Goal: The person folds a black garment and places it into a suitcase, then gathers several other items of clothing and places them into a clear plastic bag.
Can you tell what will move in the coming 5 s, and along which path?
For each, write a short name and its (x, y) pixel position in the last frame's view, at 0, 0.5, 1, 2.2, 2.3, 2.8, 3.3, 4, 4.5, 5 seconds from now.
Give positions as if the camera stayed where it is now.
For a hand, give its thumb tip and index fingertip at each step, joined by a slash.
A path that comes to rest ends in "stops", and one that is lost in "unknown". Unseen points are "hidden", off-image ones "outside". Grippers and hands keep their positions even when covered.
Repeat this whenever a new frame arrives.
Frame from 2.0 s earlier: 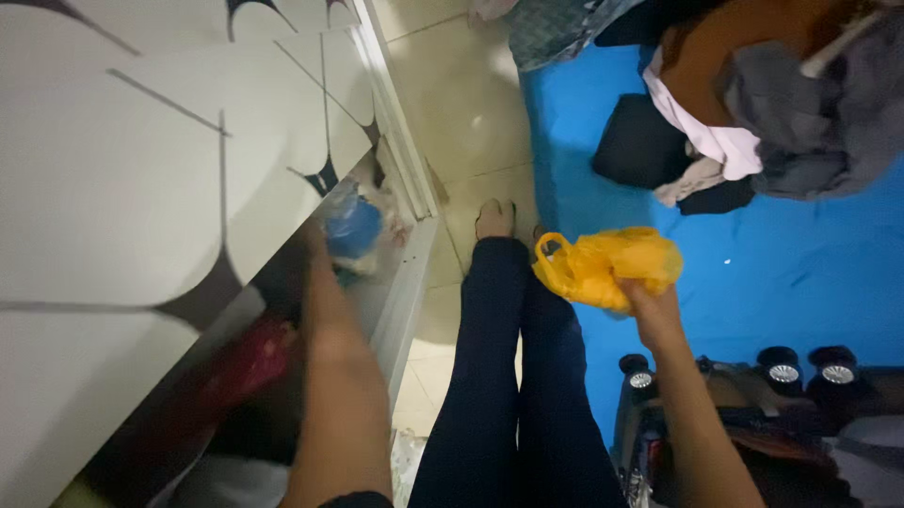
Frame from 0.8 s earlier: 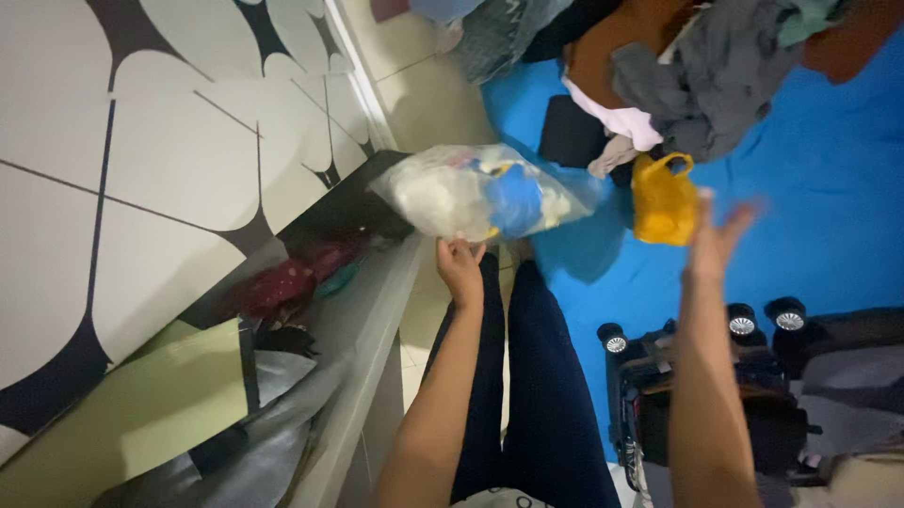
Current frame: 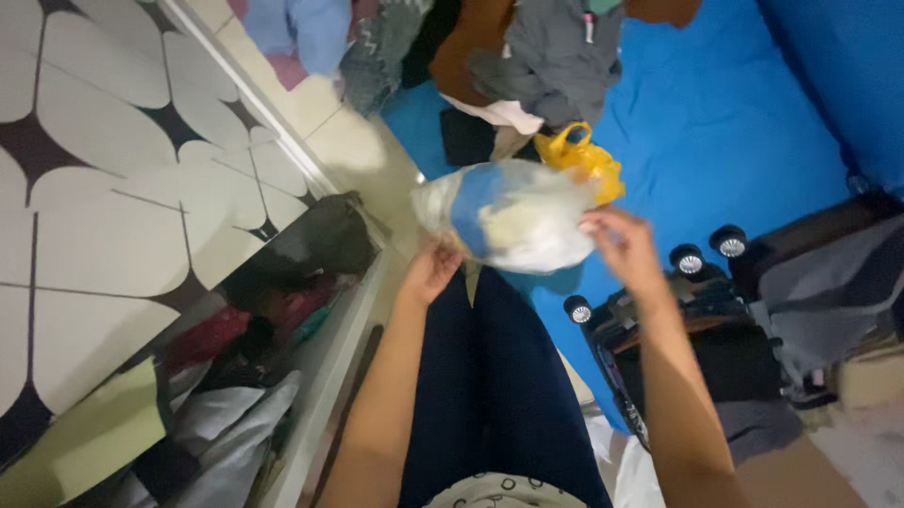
yellow plastic bag: (585, 165) (585, 165) (585, 165) (585, 165) (578, 149) (744, 222) (539, 239) (526, 247) (512, 236) (537, 262)
clear plastic bag with clothes: (508, 214) (515, 213) (521, 232) (526, 246) (518, 245) (537, 245) (530, 236) (522, 244) (510, 227) (523, 241)
left hand: (440, 232)/(452, 233) (526, 257)/(514, 258) (524, 278)/(526, 281) (478, 246)/(474, 275) (473, 241)/(469, 272) (506, 245)/(497, 266) (493, 244)/(493, 258) (496, 274)/(486, 286) (489, 246)/(478, 265) (514, 228)/(513, 236)
right hand: (587, 223)/(585, 218) (529, 265)/(526, 256) (532, 284)/(529, 284) (564, 189)/(624, 140) (567, 177)/(639, 132) (681, 249)/(711, 236) (540, 266)/(548, 246) (503, 249)/(528, 228) (482, 242)/(510, 223) (536, 300)/(550, 288)

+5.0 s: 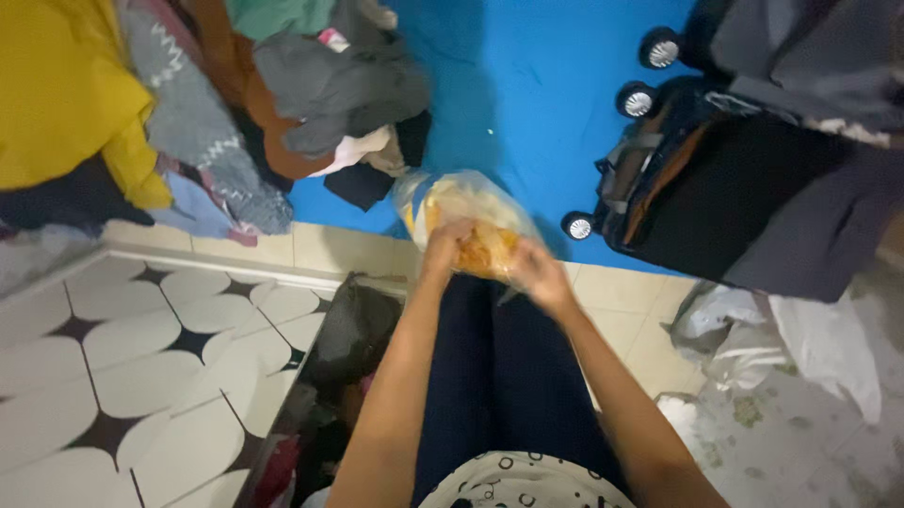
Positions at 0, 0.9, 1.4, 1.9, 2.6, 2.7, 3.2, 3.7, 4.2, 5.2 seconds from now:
yellow plastic bag: (480, 243) (597, 270) (613, 295) (630, 294) (629, 309) (635, 316) (650, 314) (647, 322) (645, 315) (648, 261)
clear plastic bag with clothes: (470, 229) (534, 239) (546, 261) (563, 262) (558, 278) (550, 272) (559, 270) (563, 286) (554, 280) (565, 227)
left hand: (461, 222)/(472, 224) (543, 258)/(542, 225) (534, 210)/(550, 201) (509, 234)/(517, 219) (536, 306)/(578, 231) (559, 306)/(597, 255) (568, 282)/(577, 274) (564, 301)/(572, 288) (570, 303)/(571, 291) (530, 226)/(542, 215)
right hand: (510, 269)/(519, 245) (557, 286)/(554, 280) (557, 321)/(546, 311) (593, 311)/(598, 307) (576, 295)/(589, 276) (575, 293)/(586, 277) (598, 310)/(601, 302) (601, 316)/(602, 307) (597, 304)/(598, 290) (607, 286)/(609, 279)

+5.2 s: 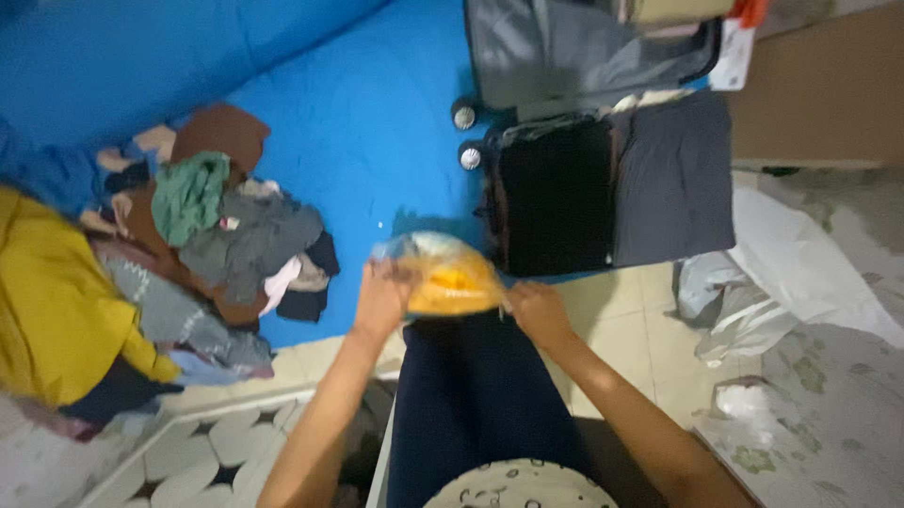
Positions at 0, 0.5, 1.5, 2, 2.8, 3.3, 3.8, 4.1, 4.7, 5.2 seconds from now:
yellow plastic bag: (451, 285) (442, 272) (438, 268) (441, 254) (440, 272) (427, 271) (436, 281) (430, 282) (435, 288) (436, 293)
clear plastic bag with clothes: (442, 275) (439, 263) (432, 261) (442, 253) (430, 265) (424, 265) (424, 272) (423, 273) (424, 279) (430, 281)
left hand: (404, 289)/(415, 276) (380, 259)/(383, 255) (460, 288)/(462, 278) (464, 283)/(473, 269) (452, 284)/(453, 283) (450, 291)/(449, 291) (451, 303)/(450, 308) (455, 304)/(456, 308) (433, 303)/(433, 307) (403, 297)/(409, 283)
right hand: (511, 306)/(510, 299) (495, 294)/(500, 283) (484, 296)/(483, 288) (483, 273)/(491, 268) (473, 307)/(481, 284) (496, 310)/(489, 303) (490, 312)/(493, 304) (487, 310)/(489, 307) (481, 311)/(480, 307) (468, 309)/(458, 303)

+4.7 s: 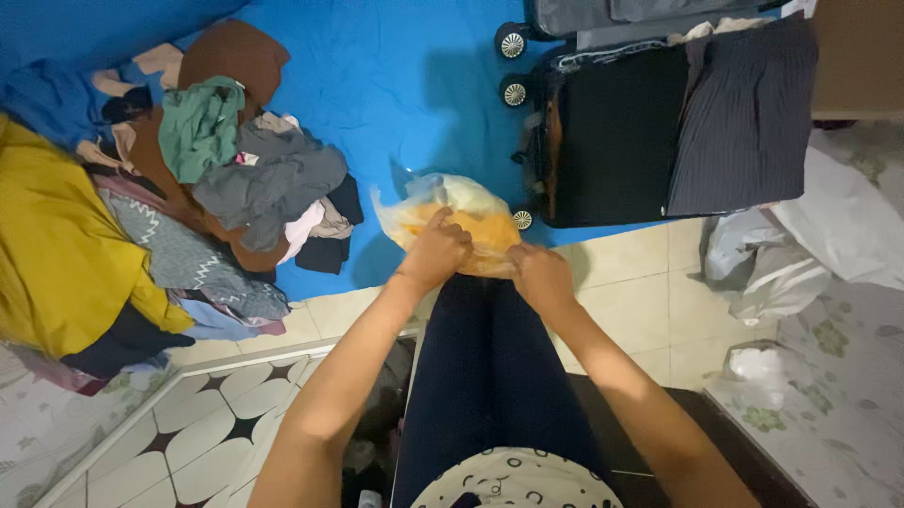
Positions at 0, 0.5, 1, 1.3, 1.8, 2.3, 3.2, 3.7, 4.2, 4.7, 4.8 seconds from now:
left hand: (460, 250)/(460, 255) (428, 243)/(433, 229) (387, 235)/(394, 230) (391, 238)/(388, 236) (389, 240)/(406, 232) (409, 244)/(415, 238) (384, 252)/(376, 203) (374, 232)/(375, 226) (379, 248)/(390, 236) (391, 246)/(395, 239) (395, 247)/(396, 236)
right hand: (513, 261)/(511, 257) (498, 259)/(488, 251) (497, 253)/(500, 250) (495, 255)/(498, 248) (484, 251)/(485, 243) (492, 248)/(486, 240) (488, 240)/(485, 233) (483, 233)/(482, 225) (479, 243)/(480, 237) stops

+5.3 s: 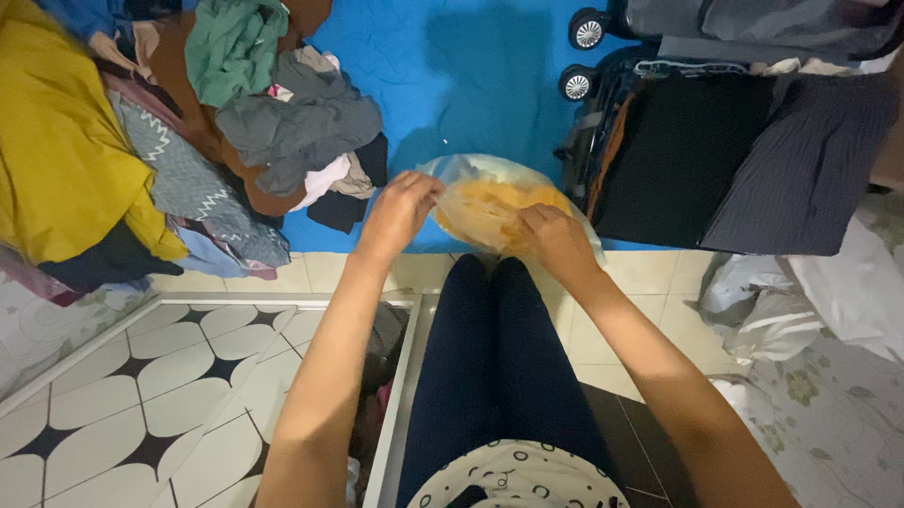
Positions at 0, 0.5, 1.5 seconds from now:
yellow plastic bag: (497, 212) (500, 203) (539, 230)
clear plastic bag with clothes: (494, 205) (499, 196) (522, 212)
left hand: (434, 199)/(437, 189) (443, 183)/(448, 169) (487, 228)/(495, 220)
right hand: (521, 228)/(521, 219) (519, 211)/(519, 205) (514, 249)/(514, 233)

